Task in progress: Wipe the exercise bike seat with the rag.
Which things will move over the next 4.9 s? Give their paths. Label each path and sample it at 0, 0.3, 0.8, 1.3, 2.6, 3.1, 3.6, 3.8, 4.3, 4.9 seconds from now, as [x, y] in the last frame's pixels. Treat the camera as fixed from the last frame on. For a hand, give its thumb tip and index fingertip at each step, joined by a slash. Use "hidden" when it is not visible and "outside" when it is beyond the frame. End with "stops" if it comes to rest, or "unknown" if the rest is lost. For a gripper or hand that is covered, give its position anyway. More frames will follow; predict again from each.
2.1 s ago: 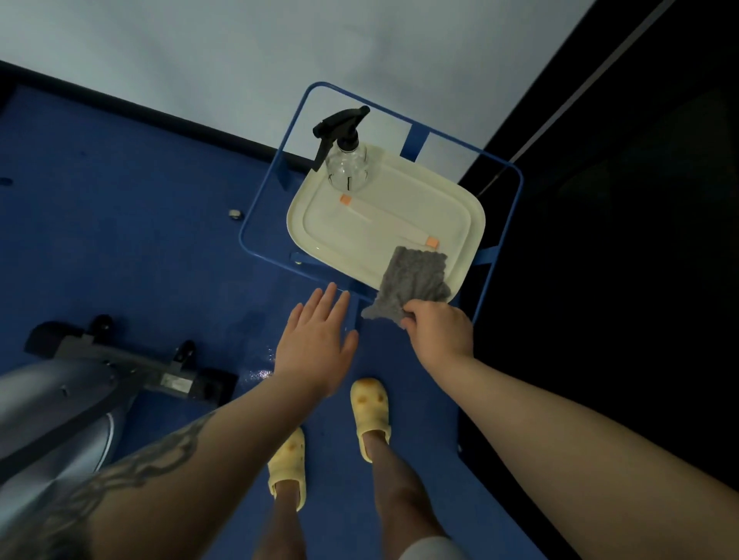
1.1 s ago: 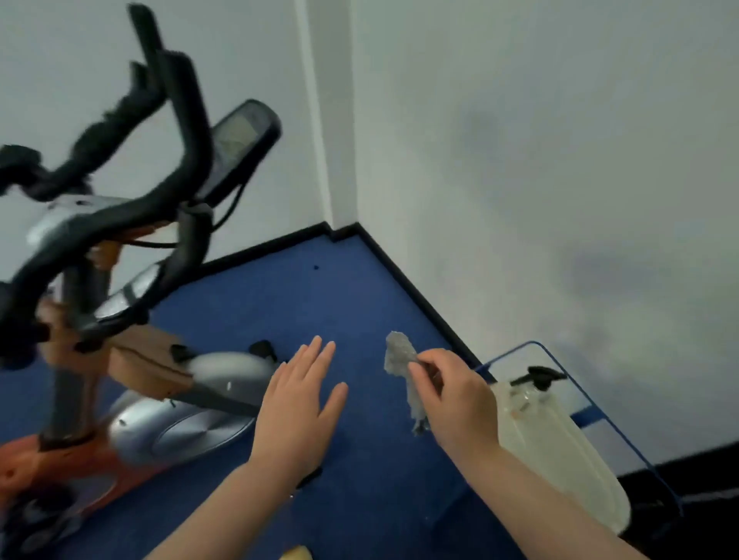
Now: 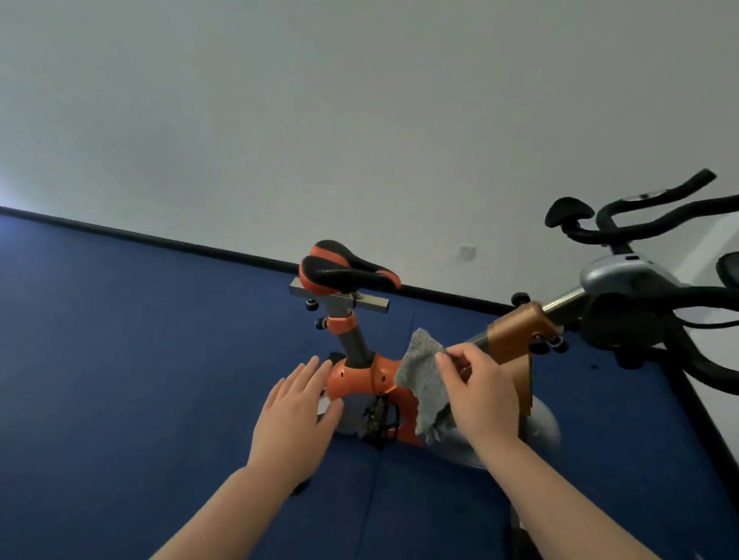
gray rag: [424, 381] [389, 330] [362, 267] [322, 242] [346, 265] [359, 267] [372, 270] [365, 269] [349, 250] [343, 246]
left hand: [338, 392]/[326, 349] [325, 339]/[312, 307] [316, 272]/[306, 248] [289, 251]/[288, 234] [297, 257]/[303, 244] [322, 250]/[325, 237] [323, 255]/[323, 240] [323, 253]/[321, 237] [320, 251]/[316, 237] [318, 250]/[313, 236]
right hand: [440, 353]/[440, 359] [401, 305]/[403, 312] [371, 252]/[370, 256] [319, 243]/[322, 246] [334, 270]/[335, 260] [344, 274]/[346, 262] [375, 265]/[378, 258] [368, 255]/[370, 259] [346, 247]/[348, 239] [341, 248]/[341, 232]

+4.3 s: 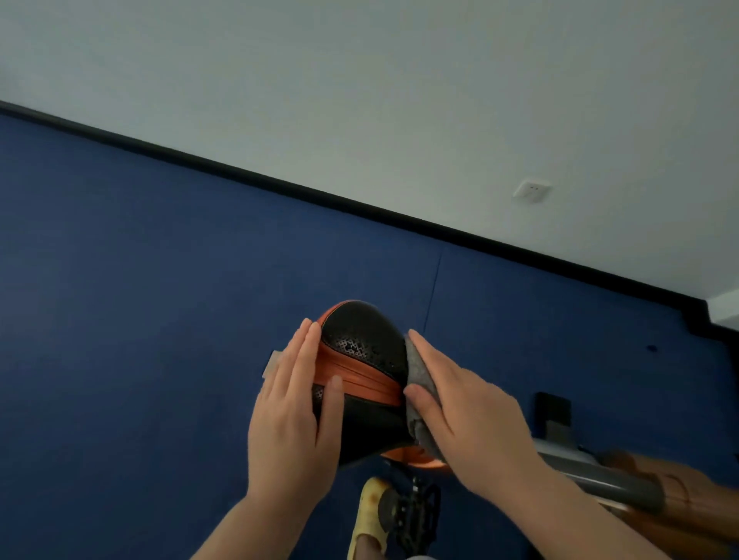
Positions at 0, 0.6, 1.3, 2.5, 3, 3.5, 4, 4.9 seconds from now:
gray rag: [418, 390] [399, 370] [371, 352] [336, 354] [388, 377] [418, 388] [484, 412] [460, 419]
left hand: [335, 376]/[320, 321] [330, 381]/[314, 326] [318, 384]/[308, 331] [309, 400]/[293, 345] [323, 365]/[326, 308] [336, 358]/[351, 309] [350, 360]/[365, 311] [395, 354]/[424, 351]
right hand: [414, 395]/[407, 325] [393, 375]/[390, 312] [355, 316]/[338, 286] [317, 329]/[307, 311] [390, 341]/[393, 317] [405, 359]/[414, 347] [529, 382]/[494, 403] [511, 436]/[507, 457]

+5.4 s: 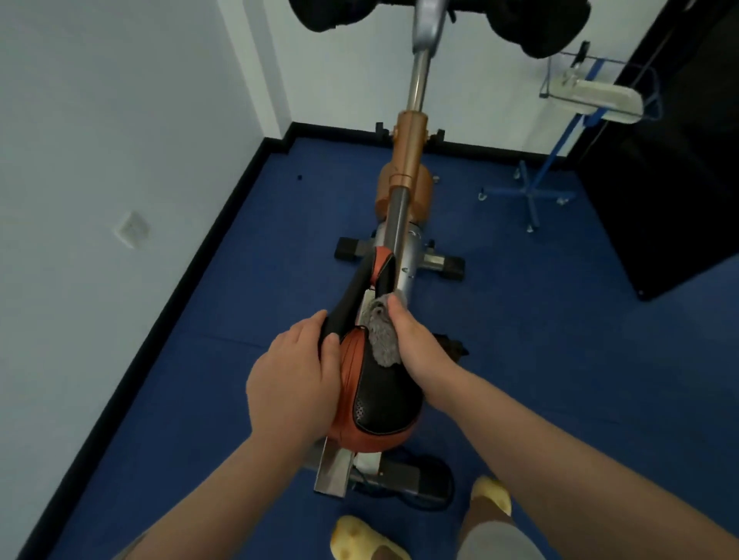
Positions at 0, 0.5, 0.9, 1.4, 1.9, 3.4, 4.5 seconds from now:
gray rag: [385, 330] [404, 372] [407, 388] [390, 413] [375, 419] [367, 421] [303, 401]
left hand: [331, 334]/[325, 311] [329, 334]/[327, 312] [325, 336]/[326, 311] [327, 335]/[327, 310] [331, 331]/[330, 299] [368, 362]/[413, 348] [364, 356]/[408, 349]
right hand: [384, 299]/[372, 307] [404, 345]/[383, 340] [412, 368]/[397, 349] [410, 395]/[432, 362] [398, 414]/[443, 403] [370, 428]/[423, 459] [307, 404]/[354, 455]

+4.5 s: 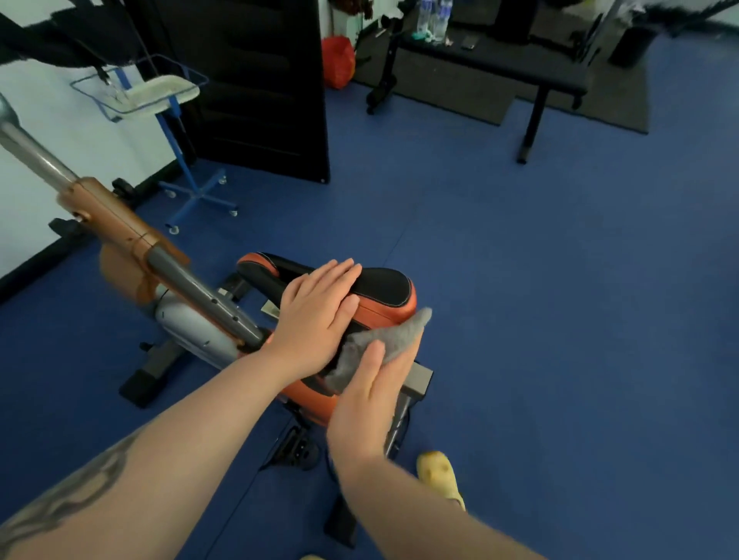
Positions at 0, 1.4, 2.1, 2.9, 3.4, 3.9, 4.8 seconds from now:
gray rag: [375, 345] [371, 282] [298, 294] [295, 280] [304, 302] [316, 340] [316, 322]
left hand: [352, 291]/[358, 259] [331, 320]/[311, 291] [332, 338]/[307, 347] [329, 337]/[306, 336] [338, 359]/[310, 366] [387, 334]/[364, 377] [373, 342]/[346, 358]
right hand: [382, 337]/[427, 309] [351, 258]/[337, 284] [272, 262]/[267, 285] [279, 264]/[251, 252] [282, 334]/[272, 357] [316, 394]/[341, 403] [314, 376]/[316, 395]

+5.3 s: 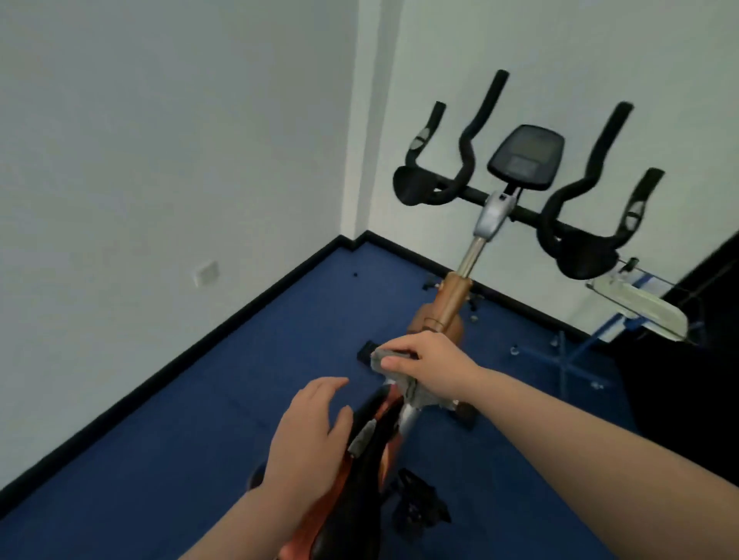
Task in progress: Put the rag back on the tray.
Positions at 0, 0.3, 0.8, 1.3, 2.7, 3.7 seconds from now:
gray rag: [406, 379] [567, 371] outside outside outside [663, 304]
left hand: [349, 403]/[350, 372] [491, 351]/[495, 328] outside outside [713, 264]/[707, 260] [640, 284]/[637, 284]
right hand: [381, 360]/[375, 355] [540, 349]/[532, 327] outside outside outside [663, 299]/[658, 299]

